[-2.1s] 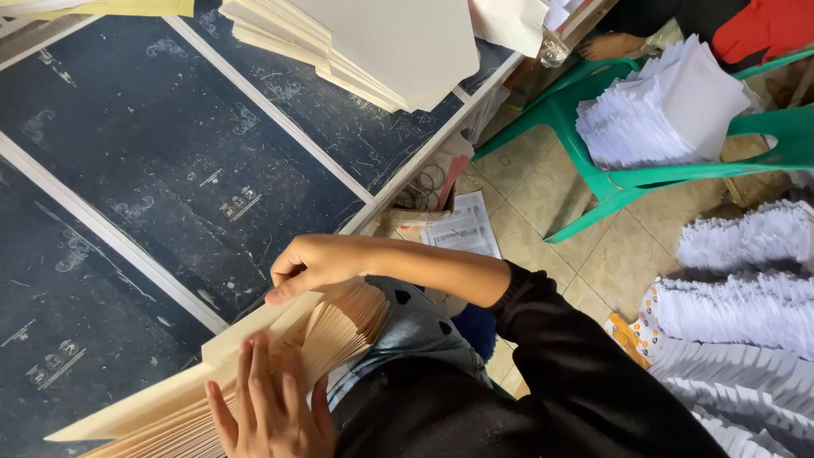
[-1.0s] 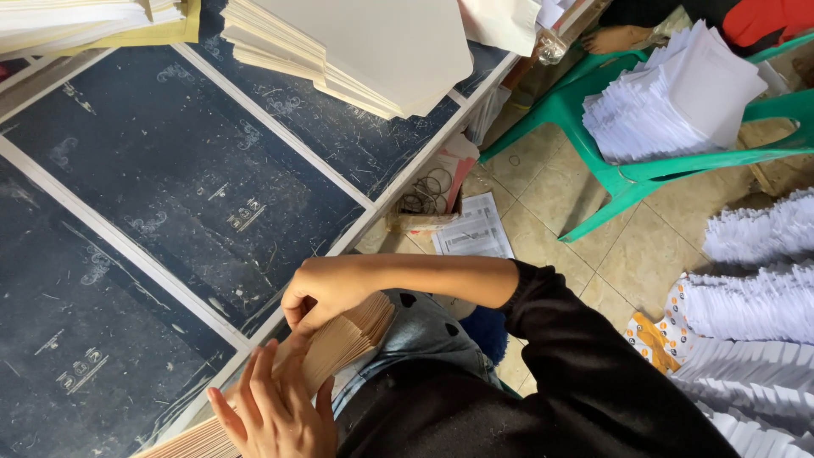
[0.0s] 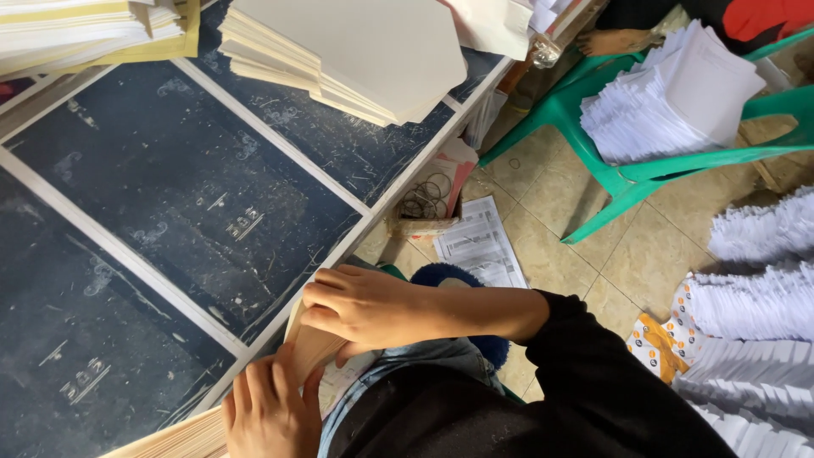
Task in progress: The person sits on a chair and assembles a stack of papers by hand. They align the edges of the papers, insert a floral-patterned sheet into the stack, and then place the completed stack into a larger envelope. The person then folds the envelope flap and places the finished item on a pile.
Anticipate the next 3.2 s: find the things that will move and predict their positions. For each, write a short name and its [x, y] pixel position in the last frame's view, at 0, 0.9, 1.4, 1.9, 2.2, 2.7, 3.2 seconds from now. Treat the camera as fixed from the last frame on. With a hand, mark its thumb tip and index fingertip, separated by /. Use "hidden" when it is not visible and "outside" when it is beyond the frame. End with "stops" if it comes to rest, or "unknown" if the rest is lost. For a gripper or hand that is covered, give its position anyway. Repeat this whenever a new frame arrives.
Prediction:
stack of cream floral-printed envelope blanks: [282, 379] [276, 384] [252, 401] [268, 399] [267, 397] [269, 390] [269, 384]
right hand: [344, 360]/[313, 317] [334, 333]/[320, 329] [327, 339]/[286, 315] [329, 354]/[320, 325] [327, 357]/[322, 319] [324, 350]/[323, 314] [324, 342]/[323, 310]

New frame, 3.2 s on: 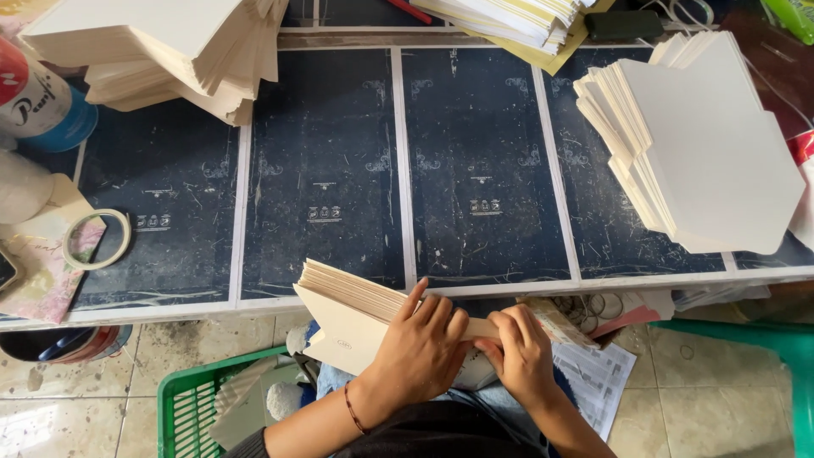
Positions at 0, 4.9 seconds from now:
stack of cream floral-printed envelope blanks: [420, 331] [497, 379]
right hand: [476, 342]/[490, 319] [462, 395]/[466, 384]

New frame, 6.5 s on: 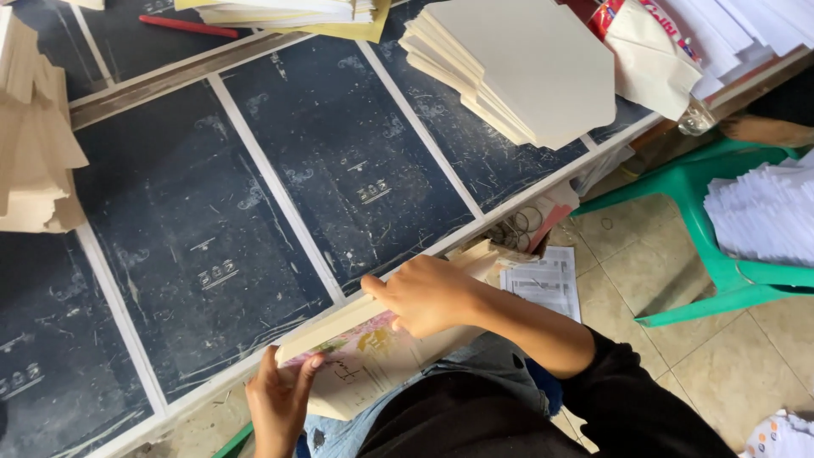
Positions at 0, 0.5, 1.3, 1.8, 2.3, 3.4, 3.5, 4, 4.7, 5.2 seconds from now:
stack of cream floral-printed envelope blanks: [388, 346] [401, 338] [374, 323] [358, 327] [347, 320] stops
left hand: [320, 361]/[294, 359] [336, 359]/[304, 367] [325, 328]/[296, 330] [314, 339]/[268, 322] [346, 342]/[340, 344] [343, 365]/[347, 354] [342, 368]/[346, 354] [346, 357]/[344, 331] [345, 359]/[348, 342] [339, 363]/[348, 346]
right hand: [402, 319]/[382, 292] [384, 338]/[370, 290] [360, 308]/[342, 293] [366, 314]/[345, 314] [371, 293]/[359, 288] [365, 316]/[366, 315] [365, 316]/[369, 318] [361, 315]/[343, 291] [362, 322]/[337, 301] [363, 314]/[350, 302]

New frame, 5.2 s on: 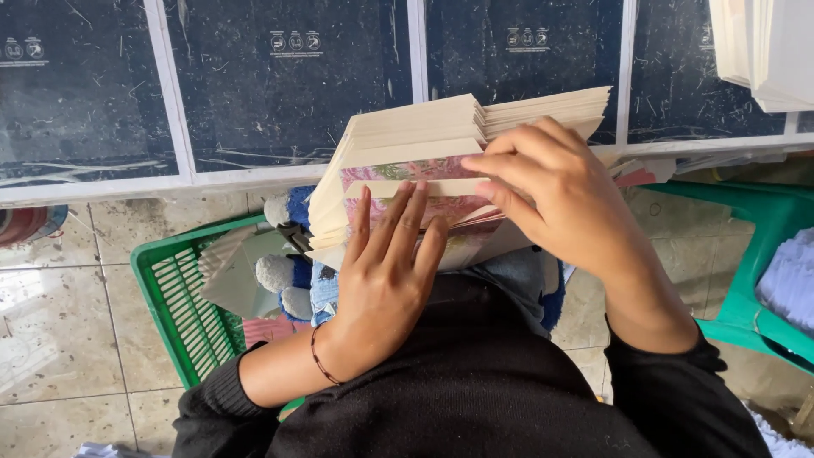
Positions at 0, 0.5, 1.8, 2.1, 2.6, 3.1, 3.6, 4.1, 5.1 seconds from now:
left hand: [429, 233]/[442, 217] [433, 235]/[444, 234] [426, 244]/[443, 222] [426, 241]/[437, 229] [432, 238]/[434, 242] [425, 237]/[447, 213] [429, 239]/[456, 226] [418, 236]/[428, 231] [427, 236]/[437, 208]
right hand: [477, 191]/[465, 168] [464, 193]/[452, 171] [461, 210]/[437, 155] [473, 221]/[446, 188] [463, 212]/[436, 163] [462, 209]/[436, 153] [463, 204]/[433, 163] [474, 225]/[440, 185] [457, 206]/[426, 158]

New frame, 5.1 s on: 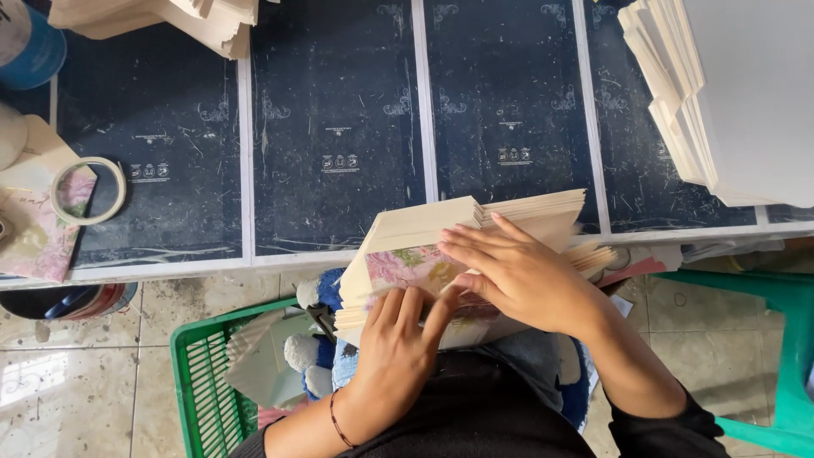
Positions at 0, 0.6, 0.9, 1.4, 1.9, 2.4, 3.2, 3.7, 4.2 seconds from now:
left hand: [437, 307]/[445, 284] [422, 312]/[445, 282] [423, 312]/[436, 305] [436, 314]/[438, 307] [434, 310]/[456, 292] [435, 310]/[448, 300] [436, 313]/[447, 303] [438, 318]/[442, 313] [438, 314]/[442, 302]
right hand: [461, 282]/[436, 244] [459, 274]/[437, 236] [459, 287]/[439, 252] [455, 286]/[437, 241] [462, 272]/[440, 231] [471, 265]/[458, 251] [464, 262]/[456, 258] [467, 264]/[453, 256] [454, 282]/[434, 240]

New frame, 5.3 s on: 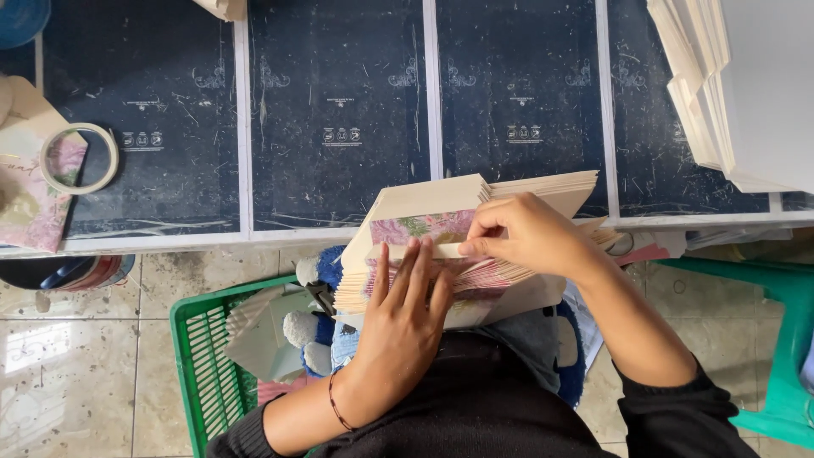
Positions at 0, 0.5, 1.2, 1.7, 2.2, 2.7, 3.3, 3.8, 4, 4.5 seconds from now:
left hand: [430, 296]/[444, 277] [438, 300]/[451, 292] [440, 296]/[454, 278] [437, 303]/[451, 289] [435, 295]/[441, 284] [432, 296]/[444, 281] [436, 293]/[444, 286] [432, 296]/[444, 282] [435, 302]/[447, 284] [439, 302]/[453, 281]
right hand: [459, 250]/[475, 255] [461, 263]/[442, 217] [461, 246]/[469, 242] [467, 267]/[447, 230] [465, 259]/[447, 213] [466, 261]/[444, 216] [468, 234]/[460, 224] [454, 239]/[459, 239] [456, 242]/[453, 229] [470, 290]/[447, 245]

